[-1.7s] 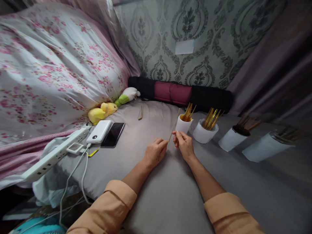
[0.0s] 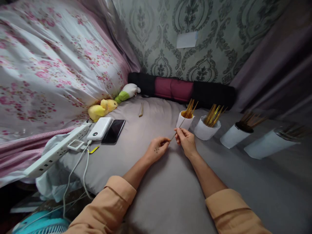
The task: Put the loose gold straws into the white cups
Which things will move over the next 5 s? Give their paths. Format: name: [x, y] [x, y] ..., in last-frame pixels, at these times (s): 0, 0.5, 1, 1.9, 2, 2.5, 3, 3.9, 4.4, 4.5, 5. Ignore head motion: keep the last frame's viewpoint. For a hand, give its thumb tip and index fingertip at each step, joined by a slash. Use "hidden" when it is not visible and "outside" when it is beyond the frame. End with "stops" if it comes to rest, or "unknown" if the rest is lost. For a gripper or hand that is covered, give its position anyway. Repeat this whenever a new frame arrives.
gold straw: [178, 129] [178, 129] [178, 129] [181, 129] [181, 128] [183, 128] [184, 130] [185, 131] [185, 130] [186, 130] [190, 127]
right hand: [178, 128]/[174, 130] [179, 128]/[175, 130] [179, 128]/[175, 130] [180, 128]/[177, 130] [180, 129]/[176, 130] [187, 124]/[183, 126] [200, 114]/[195, 117] [202, 114]/[199, 118] [200, 113]/[198, 117] [200, 112]/[199, 117] [209, 108]/[206, 113]

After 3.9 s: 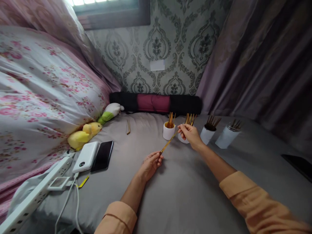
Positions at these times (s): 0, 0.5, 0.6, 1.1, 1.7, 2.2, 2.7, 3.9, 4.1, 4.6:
gold straw: [170, 140] [170, 139] [171, 139] [173, 136] [180, 117] [181, 109] [174, 115] [172, 120] stops
right hand: [180, 124]/[178, 128] [178, 123]/[178, 127] [178, 123]/[178, 127] [183, 118]/[183, 122] [192, 102]/[191, 106] [190, 95]/[188, 99] [180, 102]/[178, 104] [174, 111]/[172, 114] stops

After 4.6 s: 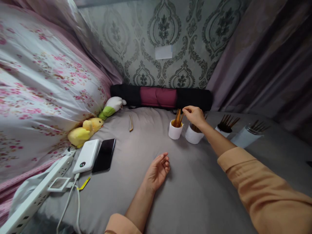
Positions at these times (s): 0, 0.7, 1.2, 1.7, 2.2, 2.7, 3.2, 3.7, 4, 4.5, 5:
left hand: [165, 156]/[166, 154] [164, 156]/[167, 154] [164, 156]/[167, 154] [164, 155]/[166, 154] [164, 155]/[166, 154] [164, 156]/[165, 155] [164, 156]/[165, 155] [165, 157]/[166, 154] [166, 157]/[166, 155] [163, 152]/[163, 151] [156, 147]/[156, 146]
right hand: [184, 110]/[182, 111] [185, 109]/[182, 110] [186, 108]/[183, 109] [189, 105]/[186, 107] [187, 108]/[183, 113] [184, 117]/[181, 121] [175, 134]/[172, 140] [173, 140]/[171, 146] stops

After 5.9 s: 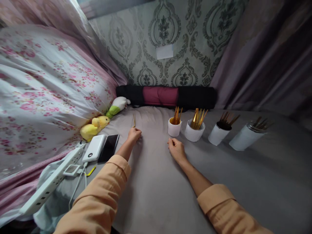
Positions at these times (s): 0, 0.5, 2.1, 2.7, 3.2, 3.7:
left hand: [141, 134]/[141, 133] [137, 132]/[138, 131] [135, 127]/[135, 126] stops

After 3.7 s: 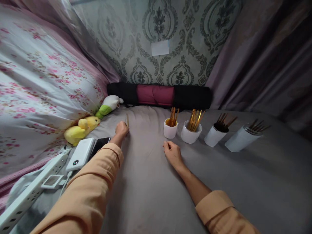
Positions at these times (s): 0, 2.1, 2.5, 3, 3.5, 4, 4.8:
gold straw: [127, 121] hidden [130, 121] [132, 123] [135, 125] [140, 128] [147, 134]

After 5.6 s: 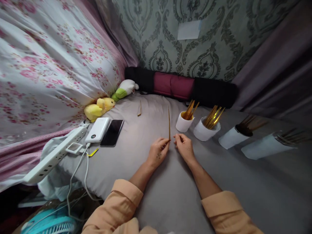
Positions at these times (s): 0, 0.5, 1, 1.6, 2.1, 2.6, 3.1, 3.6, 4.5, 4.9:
gold straw: [169, 123] [175, 128] [178, 131] [179, 132] [179, 133] [179, 135] [182, 133] [183, 135] [189, 135] [189, 135]
left hand: [170, 143]/[174, 141] [168, 145]/[173, 141] [167, 146]/[172, 143] [167, 145]/[171, 143] [168, 145]/[171, 142] [167, 144]/[170, 142] [169, 143]/[171, 142] [173, 144]/[174, 145] [176, 149]/[178, 148] [176, 149]/[178, 148]
right hand: [177, 134]/[174, 137] [179, 133]/[174, 134] [180, 134]/[175, 133] [179, 133]/[175, 133] [179, 133]/[175, 134] [181, 133]/[177, 133] [183, 132]/[179, 133] [185, 134]/[181, 134] [186, 137]/[182, 138] [190, 134]/[185, 134]

